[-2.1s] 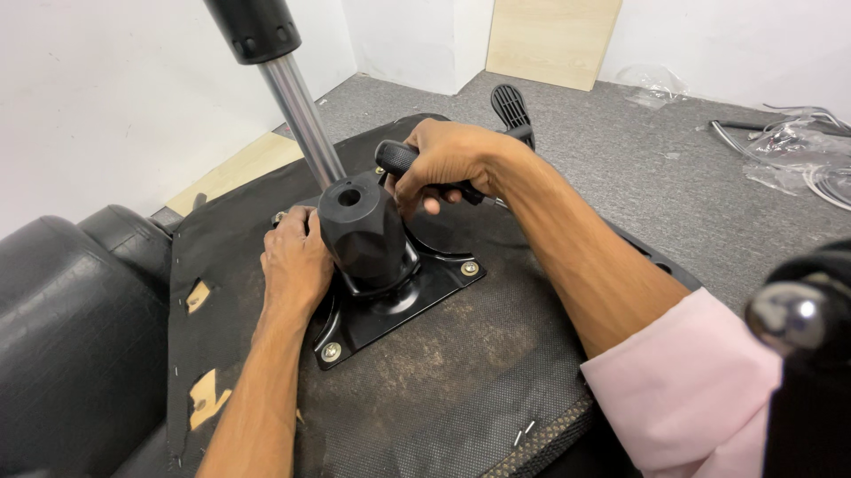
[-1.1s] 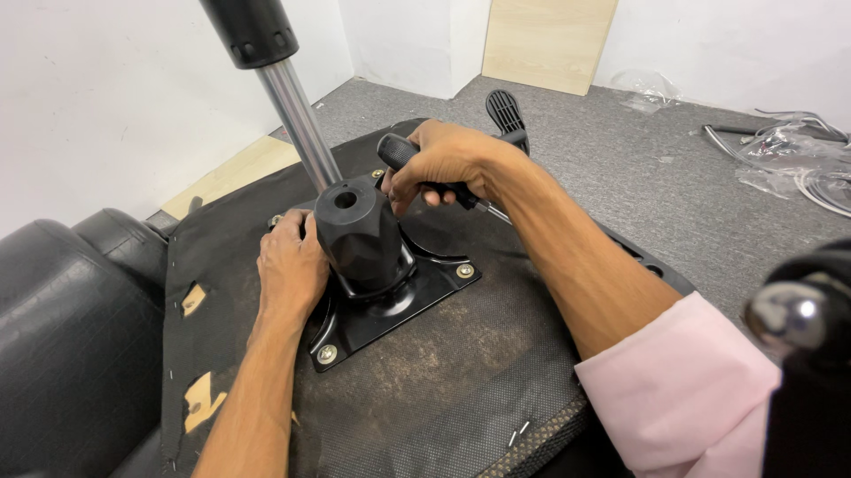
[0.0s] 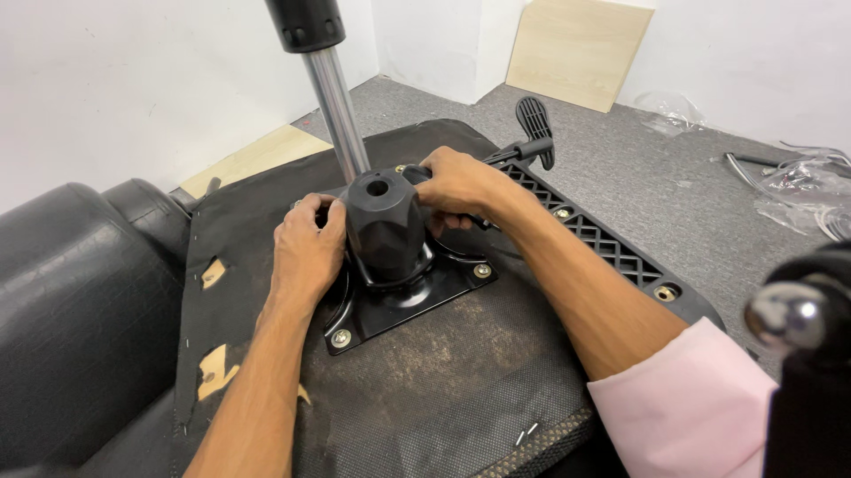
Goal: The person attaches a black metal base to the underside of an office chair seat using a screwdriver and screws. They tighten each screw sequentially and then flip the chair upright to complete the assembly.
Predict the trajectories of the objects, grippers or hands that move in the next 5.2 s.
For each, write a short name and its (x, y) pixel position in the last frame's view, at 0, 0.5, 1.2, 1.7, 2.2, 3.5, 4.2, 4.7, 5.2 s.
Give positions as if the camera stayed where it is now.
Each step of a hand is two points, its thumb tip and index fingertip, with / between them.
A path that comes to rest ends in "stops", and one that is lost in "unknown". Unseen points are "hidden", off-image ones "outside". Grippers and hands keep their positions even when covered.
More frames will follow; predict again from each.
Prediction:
black office chair seat with wheeled base: (394, 266) (396, 265) (390, 268) (389, 268) (389, 265) (378, 268) stops
black-handled flathead screwdriver: (459, 206) (450, 210) (455, 217) (460, 222) (460, 222) (419, 117) (329, 162) (161, 228) (168, 248)
left hand: (337, 202)/(335, 206) (339, 203)/(334, 206) (338, 197)/(337, 200) (347, 179)/(365, 194) (354, 188)/(360, 191) (303, 142)/(316, 171) (272, 163)/(306, 152) (160, 200)/(176, 227) (157, 208)/(177, 224)
right hand: (402, 196)/(426, 212) (403, 191)/(417, 204) (405, 196)/(419, 208) (408, 199)/(420, 208) (409, 200)/(422, 204) (395, 118)/(389, 73) (297, 187)/(282, 157) (298, 213)/(332, 221) (301, 213)/(336, 224)

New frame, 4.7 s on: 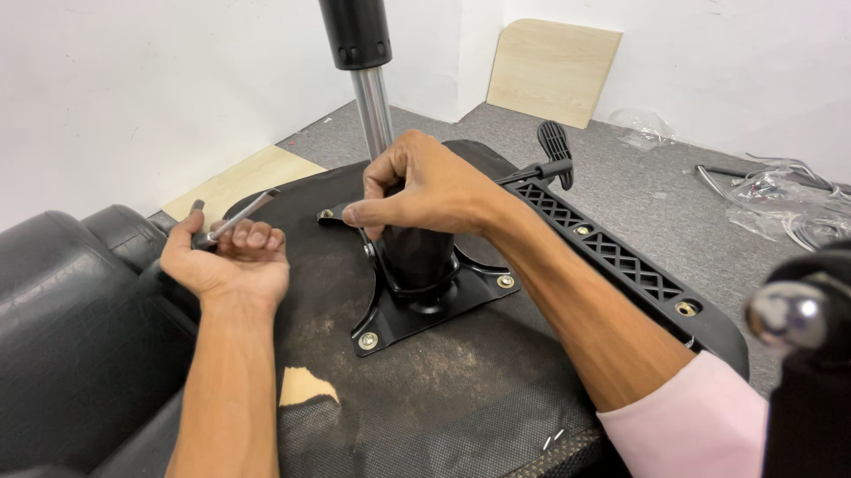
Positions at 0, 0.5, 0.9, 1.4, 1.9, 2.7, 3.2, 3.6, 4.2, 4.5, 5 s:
black-handled flathead screwdriver: (210, 239) (218, 258) (163, 310) (150, 404) (173, 423) hidden hidden hidden hidden hidden hidden
left hand: (203, 212)/(217, 238) (202, 220)/(220, 235) (165, 267)/(186, 292) (162, 414)/(140, 407) (147, 366)/(136, 380) (396, 147)/(396, 158) (414, 141)/(391, 163) (413, 144)/(394, 164) (410, 145)/(399, 162) (400, 146)/(391, 168) (394, 163)/(390, 184)
right hand: (355, 223)/(383, 230) (357, 223)/(388, 233) (363, 224)/(393, 234) (361, 226)/(394, 236) (358, 225)/(387, 236) (371, 190)/(380, 215) (439, 139)/(383, 205) (417, 155)/(384, 208) (411, 158)/(381, 203) (414, 151)/(379, 202) (406, 142)/(379, 189)

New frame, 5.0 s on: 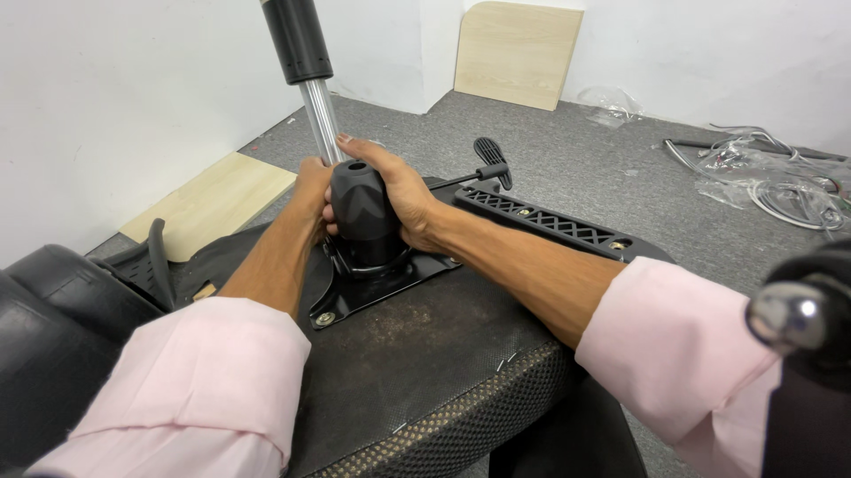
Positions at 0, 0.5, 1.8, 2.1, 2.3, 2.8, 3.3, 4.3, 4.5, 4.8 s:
black office chair seat with wheeled base: (370, 247) (372, 251) (373, 260) (367, 256) (362, 254) (361, 269) (374, 273) (382, 272) (381, 274) (380, 282)
left hand: (349, 159)/(347, 179) (352, 154)/(349, 168) (359, 161)/(364, 172) (358, 155)/(364, 169) (354, 152)/(360, 168) (346, 166)/(354, 186) (342, 171)/(350, 195) (349, 180)/(359, 206) (349, 179)/(359, 207) (349, 184)/(359, 213)
right hand: (344, 136)/(328, 182) (347, 148)/(332, 192) (352, 166)/(338, 191) (345, 153)/(333, 180) (331, 137)/(319, 168) (311, 144)/(305, 183) (334, 138)/(317, 180) (349, 158)/(336, 196) (347, 160)/(332, 195) (342, 167)/(325, 205)

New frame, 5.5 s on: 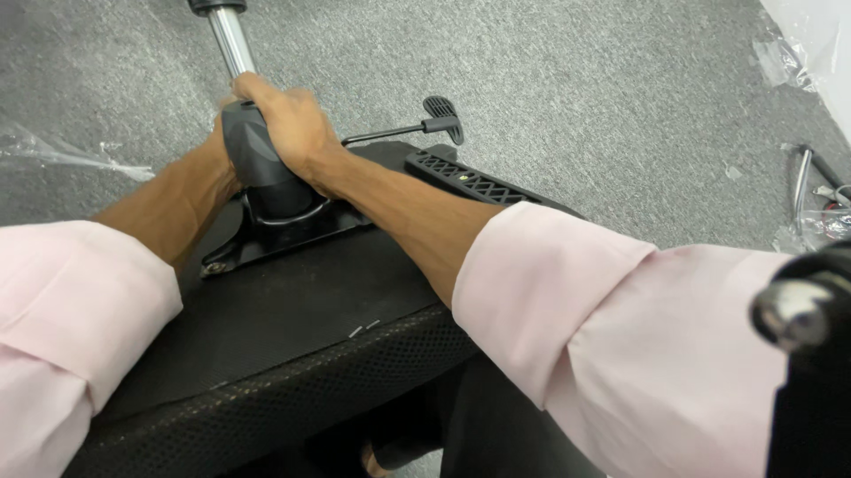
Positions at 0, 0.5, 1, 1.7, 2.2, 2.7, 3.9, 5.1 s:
black office chair seat with wheeled base: (277, 195) (286, 199) (273, 228) (311, 150) (268, 216) (271, 170) (248, 53) (258, 52)
thin black cable: hidden hidden hidden hidden hidden (602, 377) (602, 377) (488, 158)
left hand: (281, 71)/(293, 106) (222, 283)/(188, 287) (246, 284)/(209, 280) (228, 278)/(253, 307) (179, 326)/(176, 366) (256, 344)/(257, 350) (274, 143)/(271, 161) (277, 146)/(277, 161)
right hand: (239, 86)/(235, 113) (235, 101)/(258, 143) (209, 190)/(246, 182) (269, 102)/(311, 88) unknown

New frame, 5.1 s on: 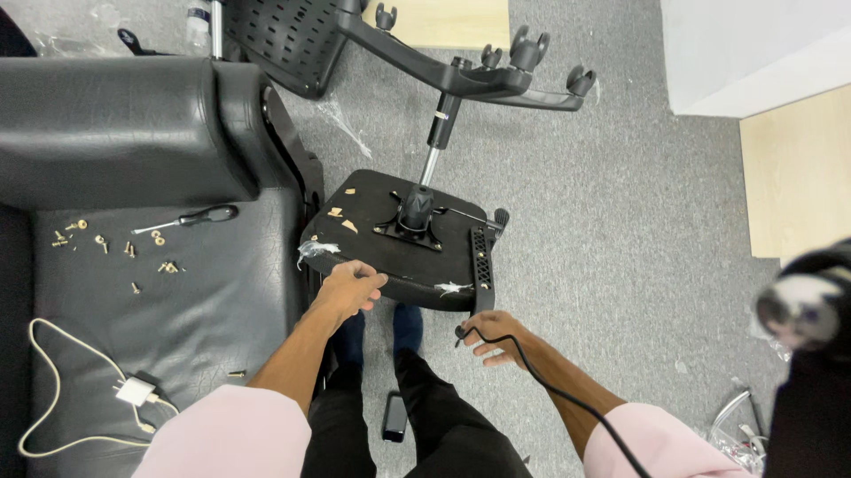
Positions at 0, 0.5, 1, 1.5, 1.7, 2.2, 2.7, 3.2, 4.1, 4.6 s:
thin black cable: (548, 385) (479, 440) (518, 414) (517, 437) (505, 426) (434, 398) (434, 424) (433, 455) stops
left hand: (384, 279)/(376, 281) (374, 357)/(368, 362) (359, 388)/(351, 390) (361, 380)/(353, 383) (353, 374)/(345, 378) (341, 366)/(332, 368) (323, 370)/(311, 371) (335, 353)/(331, 356) (371, 367)/(364, 366) (387, 368)/(378, 359)
right hand: (468, 323)/(465, 330) (446, 413)/(436, 402) (460, 401)/(461, 384) (459, 406)/(462, 389) (446, 386)/(442, 371) (441, 392)/(428, 378) (435, 410)/(435, 376) (439, 397)/(441, 373) (476, 429)/(476, 414) (515, 466)/(510, 459)

